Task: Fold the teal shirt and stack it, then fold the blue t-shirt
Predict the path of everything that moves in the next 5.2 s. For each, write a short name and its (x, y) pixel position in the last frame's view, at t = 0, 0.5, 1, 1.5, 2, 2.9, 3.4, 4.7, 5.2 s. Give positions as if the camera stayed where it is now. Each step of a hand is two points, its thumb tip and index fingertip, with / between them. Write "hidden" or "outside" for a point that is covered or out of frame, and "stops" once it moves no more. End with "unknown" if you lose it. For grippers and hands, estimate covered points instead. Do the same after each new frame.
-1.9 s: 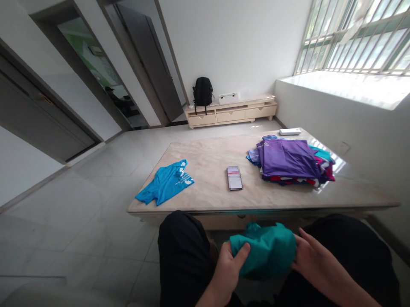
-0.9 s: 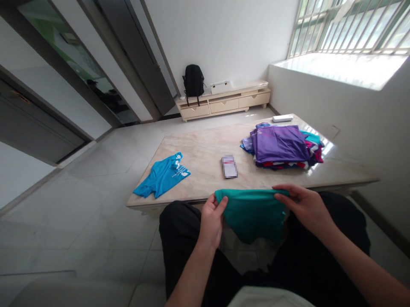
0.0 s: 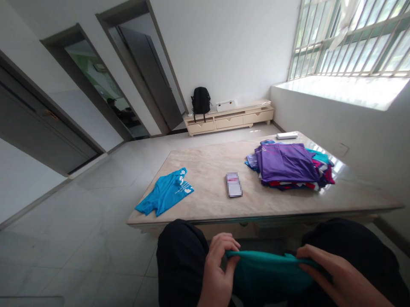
teal shirt: (269, 275) (279, 271) (277, 276) (260, 264) (263, 280) (266, 276) (274, 243) (273, 95) (284, 149)
left hand: (236, 253)/(239, 255) (252, 249)/(254, 253) (250, 253)/(252, 255) (252, 253)/(256, 256) (252, 253)/(256, 255) (244, 244)/(248, 244) (245, 254)/(251, 256) (235, 231)/(239, 241) (238, 234)/(243, 245)
right hand: (300, 268)/(295, 266) (310, 269)/(310, 274) (299, 273)/(292, 264) (279, 243)/(271, 246) (274, 254)/(265, 246) (261, 248)/(259, 247) (265, 204)/(262, 207) (305, 74)/(288, 76) (295, 149)/(295, 151)

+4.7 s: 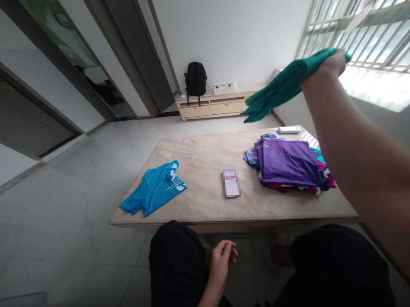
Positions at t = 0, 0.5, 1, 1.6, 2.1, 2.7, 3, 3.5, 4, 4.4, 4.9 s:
teal shirt: (288, 84) (287, 147) (288, 147) (288, 152) (291, 160) (289, 168) stops
blue t-shirt: (155, 188) (155, 188) (155, 188) (155, 188) (155, 188) (155, 188) (155, 188) (155, 188) (156, 187) (158, 187) (257, 256)
left hand: (233, 240)/(236, 247) (236, 242)/(239, 249) (242, 246)/(245, 254) (250, 255)/(249, 261) (250, 255)/(250, 262) (251, 263)/(253, 268) (254, 274)/(258, 278) (179, 196)/(177, 192) (172, 198)/(169, 195) (175, 190)/(172, 191) (205, 211)/(208, 214)
right hand: (337, 60)/(316, 60) (300, 149)/(298, 150) (292, 156)/(289, 157) (294, 161)/(291, 162) (298, 172)/(298, 177) (275, 194)/(274, 197) (272, 185)/(273, 174) (268, 203)/(264, 200) (261, 202)/(257, 203) (256, 204)/(253, 205) (243, 236)/(237, 231)

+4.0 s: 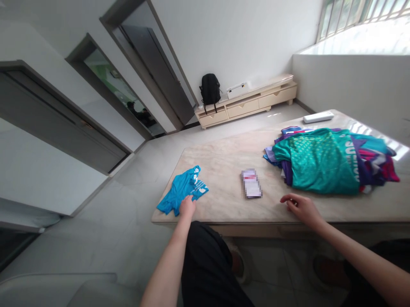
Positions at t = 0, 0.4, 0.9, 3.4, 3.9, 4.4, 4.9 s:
blue t-shirt: (183, 189) (183, 189) (282, 259) (261, 267) outside (287, 297) (279, 276)
left hand: (196, 199)/(193, 196) (197, 191)/(195, 192) (222, 209)/(226, 212) (255, 271)/(271, 243) outside/(271, 280) (236, 252)/(244, 251) (228, 235)/(231, 233)
right hand: (287, 202)/(282, 202) (280, 203)/(277, 204) (266, 237)/(259, 232) (300, 263)/(300, 255) unknown

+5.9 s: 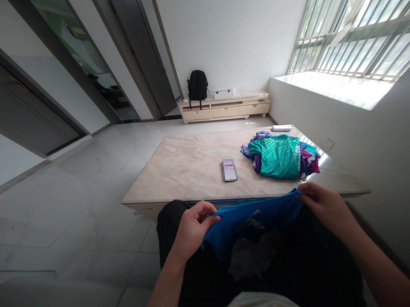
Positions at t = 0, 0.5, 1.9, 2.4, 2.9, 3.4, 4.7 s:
blue t-shirt: (253, 222) (261, 225) (258, 214) (260, 225) (256, 225) (260, 226) (288, 231)
left hand: (221, 215)/(216, 215) (226, 207)/(223, 209) (262, 221)/(259, 218) (256, 221)/(257, 220) (242, 212)/(244, 208) (240, 209)/(245, 206) (246, 244)/(229, 238)
right hand: (294, 193)/(297, 191) (289, 190)/(286, 187) (269, 225)/(257, 202) (272, 221)/(267, 197) (264, 219)/(263, 218) (259, 224)/(254, 212) (302, 217)/(298, 207)

